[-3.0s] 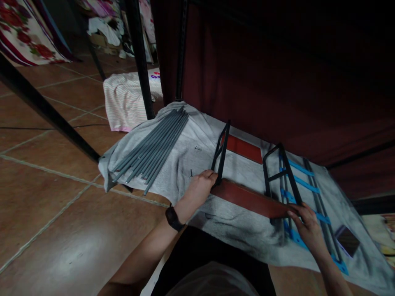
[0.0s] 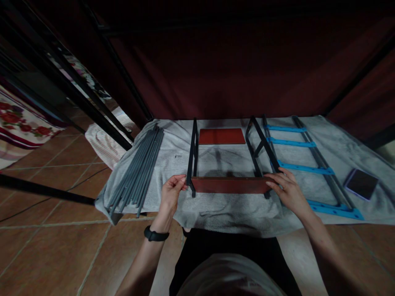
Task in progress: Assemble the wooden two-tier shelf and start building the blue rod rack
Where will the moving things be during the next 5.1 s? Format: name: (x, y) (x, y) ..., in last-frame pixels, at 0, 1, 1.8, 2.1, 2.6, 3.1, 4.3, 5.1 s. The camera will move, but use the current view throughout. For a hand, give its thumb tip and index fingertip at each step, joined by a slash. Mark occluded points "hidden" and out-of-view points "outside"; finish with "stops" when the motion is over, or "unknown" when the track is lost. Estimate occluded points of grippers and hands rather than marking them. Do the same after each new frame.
wooden shelf with black metal side frames: (230, 184) (230, 184) (229, 184) (230, 184) (230, 185) (232, 183) (243, 182) (249, 178)
small black screw: hidden hidden hidden hidden (173, 183) (182, 187) (303, 185) hidden
left hand: (187, 178)/(185, 178) (186, 177)/(185, 178) (187, 177)/(186, 178) (175, 178)/(175, 177) (178, 184)/(176, 186) (184, 189)/(181, 192) (283, 185)/(283, 175) (287, 185)/(282, 171)
right hand: (269, 183)/(264, 177) (269, 183)/(264, 177) (269, 183)/(263, 177) (269, 184)/(264, 175) (270, 186)/(270, 169) (288, 189)/(284, 178) (306, 186)/(298, 185) (293, 177)/(284, 174)

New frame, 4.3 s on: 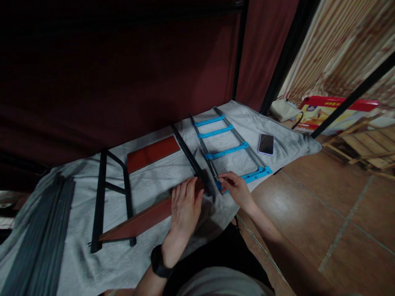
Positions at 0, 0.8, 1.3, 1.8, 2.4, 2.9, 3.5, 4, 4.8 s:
wooden shelf with black metal side frames: (154, 215) (162, 206) (163, 205) (165, 205) (160, 208) (157, 210) (158, 210) (159, 209) (156, 212)
small black screw: (218, 178) hidden hidden hidden hidden hidden hidden hidden (208, 173)
left hand: (201, 190)/(198, 179) (207, 185)/(201, 172) (207, 185)/(200, 173) (206, 185)/(200, 173) (198, 181)/(200, 177) (198, 181)/(201, 176) (198, 181)/(201, 177) (198, 180)/(200, 176) (208, 185)/(205, 173)
right hand: (220, 179)/(217, 179) (213, 173)/(205, 174) (213, 175)/(205, 174) (209, 175)/(203, 176) (208, 173)/(206, 176) (207, 171)/(205, 175) (207, 173)/(206, 176) (206, 172)/(206, 175) (207, 172)/(209, 178)

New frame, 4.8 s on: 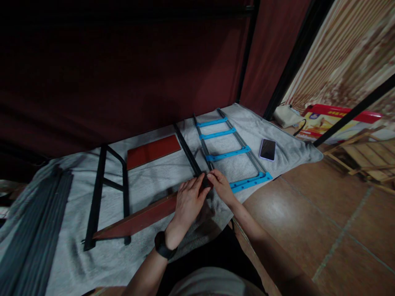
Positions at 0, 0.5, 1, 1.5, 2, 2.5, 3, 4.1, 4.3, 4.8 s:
left hand: (207, 188)/(205, 175) (207, 188)/(201, 174) (208, 189)/(201, 174) (206, 189)/(201, 173) (206, 189)/(201, 173) (206, 190)/(201, 174) (206, 189)/(201, 173) (206, 189)/(202, 172) (206, 190)/(201, 173) (197, 202)/(197, 184)

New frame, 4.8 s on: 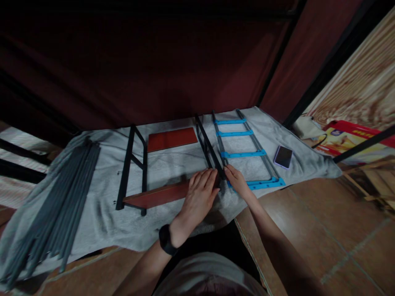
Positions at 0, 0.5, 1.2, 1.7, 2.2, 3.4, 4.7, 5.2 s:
wooden shelf with black metal side frames: (171, 192) (181, 190) (177, 192) stops
left hand: (216, 189)/(218, 172) (104, 203)/(114, 207) (111, 201)/(116, 205) (115, 201)/(117, 205) (117, 200)/(117, 204) (118, 200)/(117, 204) (118, 199)/(119, 204) (118, 203)/(120, 204)

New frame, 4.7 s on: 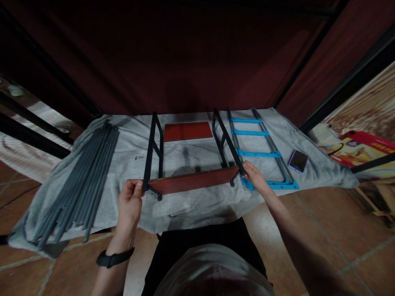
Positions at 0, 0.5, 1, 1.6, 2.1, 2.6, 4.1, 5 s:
wooden shelf with black metal side frames: (194, 180) (195, 180) (195, 180) (195, 180) (195, 181) (196, 181) (202, 178) (202, 179)
left hand: (144, 180)/(142, 185) (142, 184)/(143, 185) (141, 185)/(142, 183) (143, 184)/(142, 185) (142, 184)/(142, 184) (141, 182)/(142, 185) (158, 198)/(159, 196) (155, 197)/(159, 196)
right hand: (242, 164)/(243, 172) (241, 164)/(244, 174) (242, 164)/(243, 174) (241, 164)/(245, 172) (240, 164)/(244, 171) (242, 164)/(243, 172) (231, 186)/(232, 182) unknown

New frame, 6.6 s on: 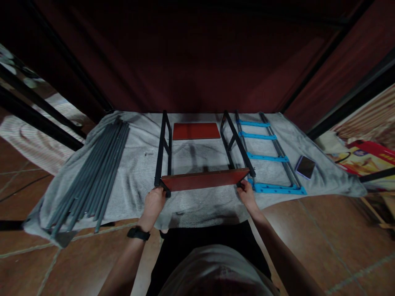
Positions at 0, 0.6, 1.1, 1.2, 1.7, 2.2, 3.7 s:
left hand: (163, 192)/(164, 194) (163, 193)/(166, 192) (163, 193)/(167, 192) (163, 193)/(167, 192) (151, 177)/(155, 182) (156, 177)/(156, 181) (154, 179)/(155, 179)
right hand: (239, 188)/(239, 181) (240, 188)/(241, 183) (240, 187)/(242, 184) (240, 187)/(242, 184) (253, 175)/(253, 173) (254, 170)/(250, 171) (253, 168)/(252, 171)

